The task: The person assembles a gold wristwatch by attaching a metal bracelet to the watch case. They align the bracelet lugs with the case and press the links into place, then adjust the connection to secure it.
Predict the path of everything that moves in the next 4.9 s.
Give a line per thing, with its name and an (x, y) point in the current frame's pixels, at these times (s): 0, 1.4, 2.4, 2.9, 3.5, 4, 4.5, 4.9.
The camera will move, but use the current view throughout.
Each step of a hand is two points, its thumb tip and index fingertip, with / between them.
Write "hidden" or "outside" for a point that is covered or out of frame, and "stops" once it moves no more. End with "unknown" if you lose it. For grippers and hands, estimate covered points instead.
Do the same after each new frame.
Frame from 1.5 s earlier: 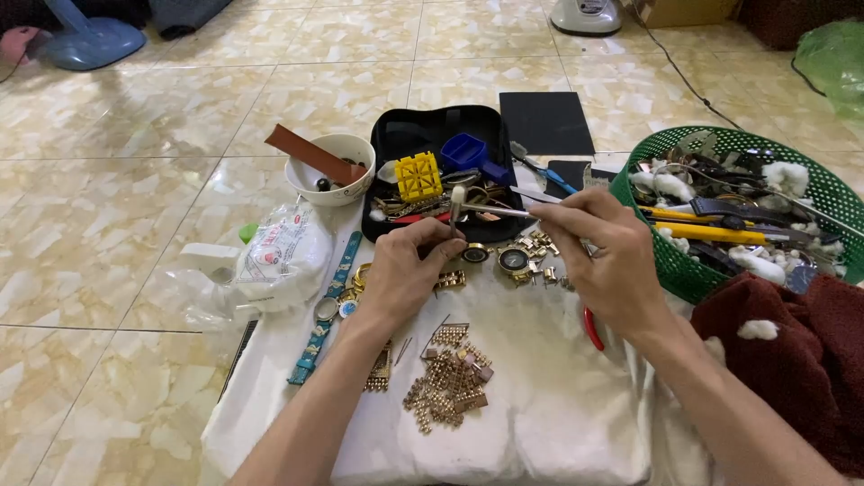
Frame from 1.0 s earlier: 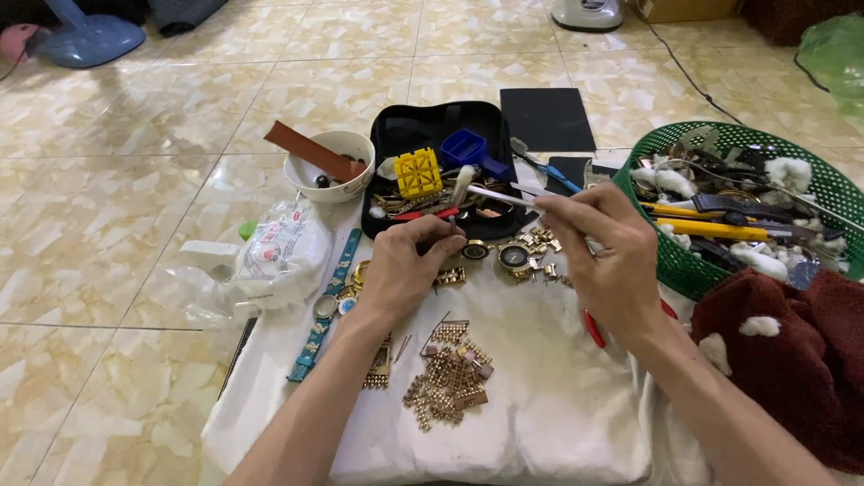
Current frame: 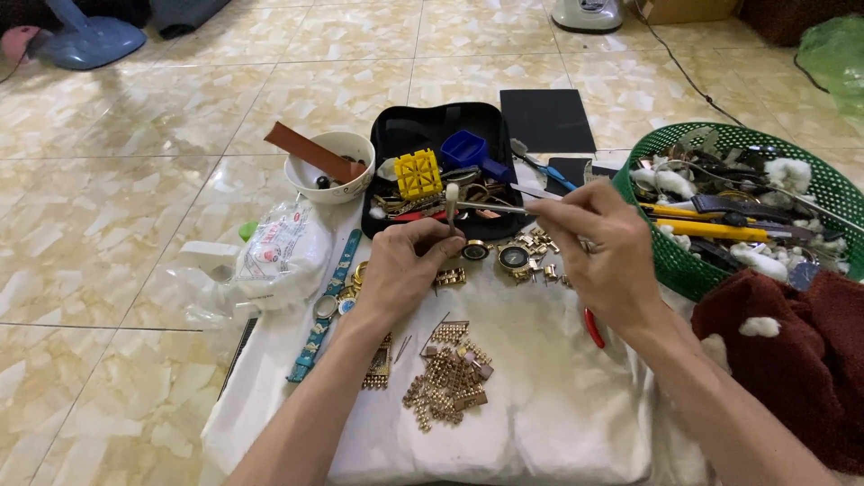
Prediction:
small watchmaker's hammer: (497, 208) (502, 196) (502, 191) (496, 205) (494, 206) (492, 212) (497, 198) (498, 198)

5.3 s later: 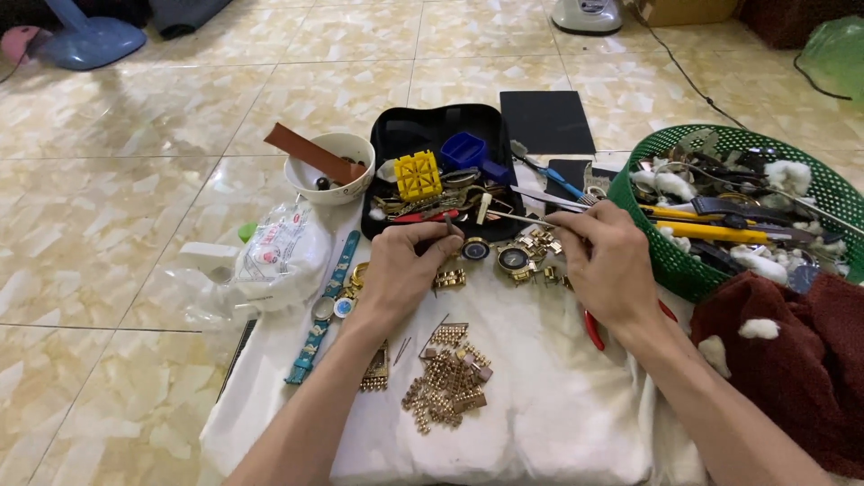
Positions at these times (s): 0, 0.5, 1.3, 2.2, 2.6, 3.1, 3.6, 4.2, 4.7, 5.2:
small watchmaker's hammer: (527, 220) (534, 230) (534, 230) (534, 230) (534, 230) (521, 229) (534, 203) (516, 215) (522, 221) (508, 225)
small round gold watch: (474, 248) (474, 242) (475, 242) (477, 258) (475, 242) (438, 240) (446, 243) (443, 239) (442, 236) (435, 235)
thin metal pin punch: (450, 225) (451, 222) hidden (486, 217) (496, 211) (458, 220) (469, 218) (466, 210) (466, 208) (459, 202)
short gold bracelet link piece: hidden hidden (454, 248) (452, 240) (469, 223) (434, 214) (439, 219) (435, 211) (434, 209) (425, 208)
left hand: (460, 244)/(464, 235) (460, 232)/(464, 226) (451, 220)/(460, 222) (455, 256)/(469, 212) (470, 233)/(470, 242) (436, 217)/(441, 220) (450, 223)/(443, 220) (451, 215)/(449, 207) (450, 206)/(453, 205) (441, 204)/(444, 203)
right hand: (559, 231)/(547, 220) (476, 257)/(467, 228) (469, 251)/(468, 226) (474, 246)/(482, 203) (486, 231)/(494, 198) (521, 226)/(523, 220) (541, 230)/(540, 220) (527, 240)/(520, 233) (528, 241)/(514, 239) (520, 250)/(505, 246)

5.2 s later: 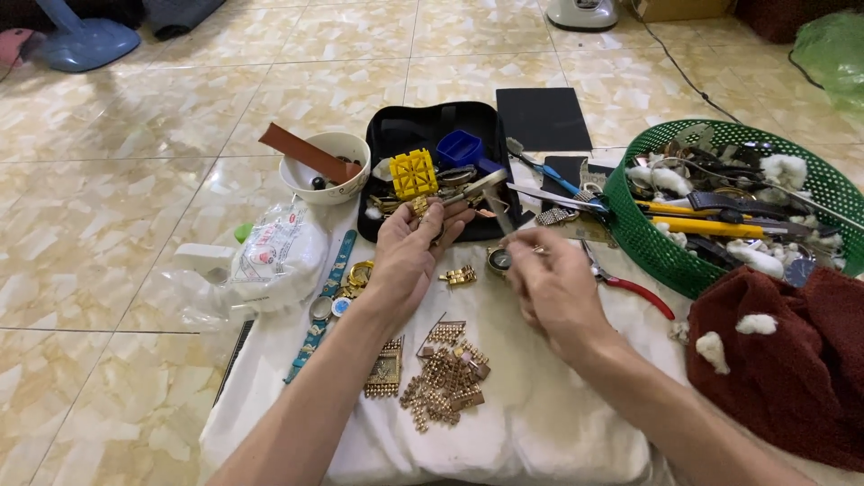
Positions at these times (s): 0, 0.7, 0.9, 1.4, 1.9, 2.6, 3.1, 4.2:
small watchmaker's hammer: (502, 220) (505, 222) (538, 213) (546, 214) (520, 207) (550, 221) stops
small round gold watch: (431, 232) (435, 233) (435, 233) (434, 233) (444, 235) (456, 236) (464, 237) (466, 247)
thin metal pin punch: (454, 198) (458, 200) (455, 202) (454, 203) (464, 207) (480, 211) (491, 214) (497, 233)
short gold bracelet link piece: (420, 205) (424, 206) (424, 206) (423, 207) (435, 207) (454, 212) (463, 212) (470, 228)
left hand: (435, 201)/(439, 200) (442, 205)/(444, 201) (442, 204)/(443, 202) (442, 205)/(442, 201) (447, 199)/(451, 203) (447, 204)/(468, 208) (450, 206)/(464, 204) (437, 209)/(456, 222)
right hand: (515, 246)/(500, 242) (515, 246)/(503, 240) (539, 235)/(526, 232) (546, 237)/(534, 232) (522, 237)/(517, 232) (476, 246)/(473, 211) (466, 238)/(479, 208) (463, 250)/(478, 228)

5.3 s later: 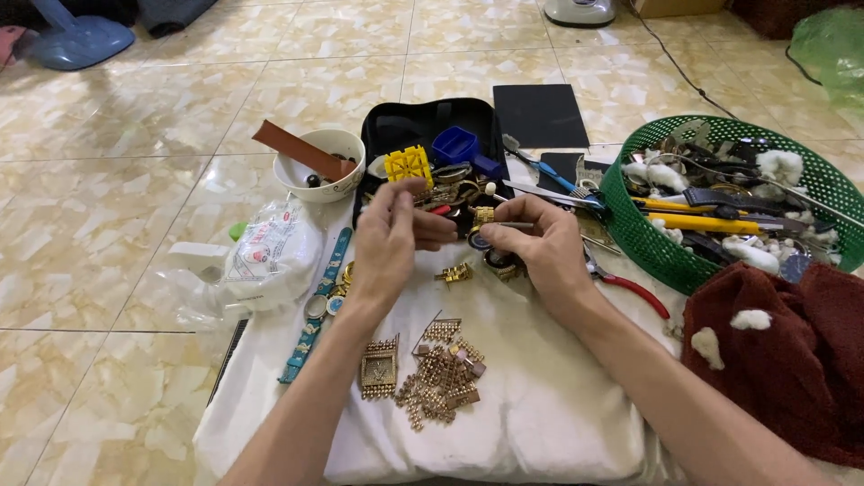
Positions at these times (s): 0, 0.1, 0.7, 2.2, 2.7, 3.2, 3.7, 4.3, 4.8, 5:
small round gold watch: (481, 239) (479, 239) (477, 242) (465, 241) (458, 247) (453, 247) (448, 246) (421, 239) (437, 241) (433, 234)
thin metal pin punch: (513, 224) (511, 225) (508, 227) (493, 224) (490, 226) (485, 229) (483, 221) (466, 221) hidden hidden
short gold bracelet link piece: (483, 216) (483, 216) (478, 219) (465, 216) (456, 220) (454, 221) (448, 223) (437, 230) (457, 226) (454, 222)
left hand: (402, 195)/(424, 182) (393, 193)/(416, 173) (417, 241)/(443, 228) (469, 230)/(460, 220) (459, 229)/(459, 226) (452, 223)/(457, 226) (447, 222)/(452, 227) (425, 210)/(428, 224) (445, 210)/(453, 235) (433, 203)/(440, 237)
right hand: (480, 234)/(491, 221) (477, 235)/(488, 222) (474, 238)/(488, 223) (473, 235)/(475, 219) (473, 224)/(473, 231) (469, 233)/(470, 224) (478, 226)/(477, 222) (471, 227)/(462, 217) (464, 237)/(451, 209) (470, 235)/(460, 211)

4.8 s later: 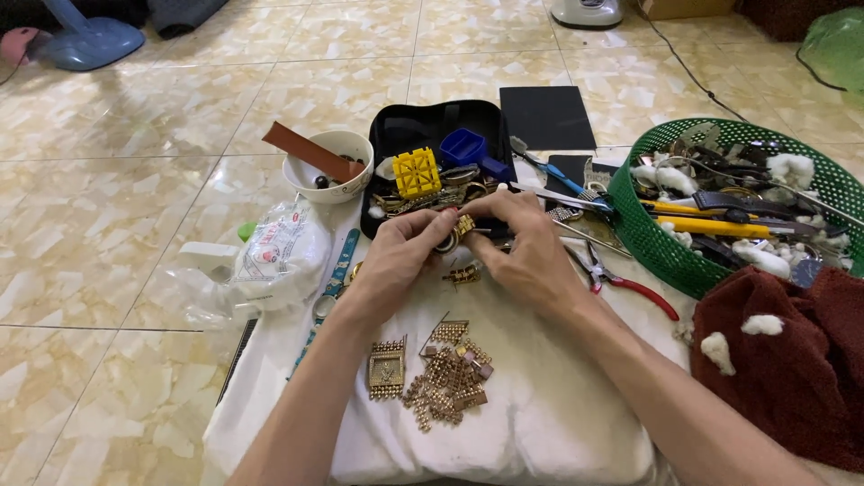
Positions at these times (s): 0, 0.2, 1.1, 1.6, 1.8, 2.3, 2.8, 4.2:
small round gold watch: (443, 240) (438, 234) (437, 215) (458, 226) (465, 233) (481, 244) (498, 255) hidden
large gold watch with metal bracelet: (507, 257) (507, 257) (507, 257) (504, 257) (503, 258) (522, 233) (510, 228) (501, 254)
short gold bracelet link piece: (463, 225) (460, 222) (441, 258) hidden hidden hidden hidden hidden
left hand: (451, 210)/(459, 234) (439, 202)/(446, 236) (437, 231)/(431, 194) (484, 247)/(458, 209) (489, 250)/(465, 217) (497, 264)/(482, 232) (491, 249)/(490, 198) (436, 270)/(459, 257)
right hand: (470, 237)/(457, 209) (476, 235)/(466, 211) (485, 235)/(471, 225) (513, 277)/(498, 236) (488, 280)/(493, 237) (516, 256)/(526, 222) (513, 244)/(518, 207) (488, 263)/(482, 238)

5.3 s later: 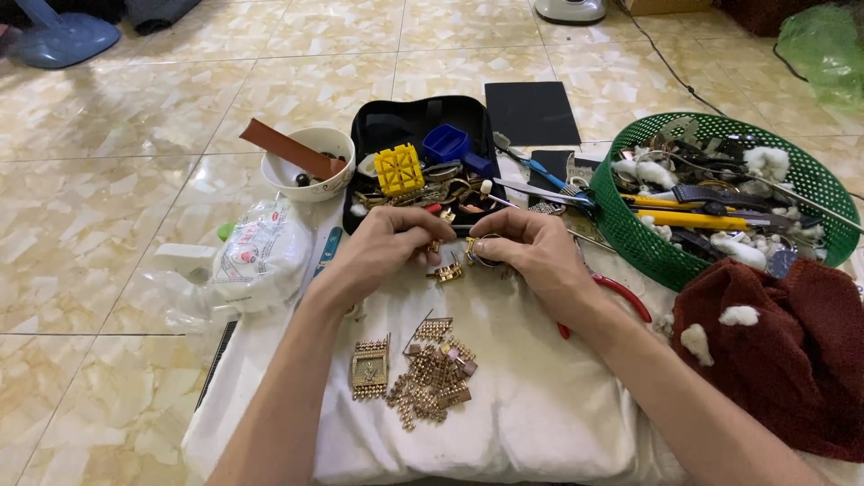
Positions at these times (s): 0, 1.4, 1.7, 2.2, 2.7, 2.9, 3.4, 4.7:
thin metal pin punch: (440, 251) (458, 230) (457, 231) (456, 233) (459, 228) (459, 229) hidden (444, 235)
left hand: (426, 236)/(448, 239) (455, 243)/(456, 229) (452, 237)/(463, 233) (446, 240)/(463, 227) (452, 241)/(455, 231) (455, 238)/(454, 229) (459, 253)/(462, 235) (438, 203)/(449, 206)

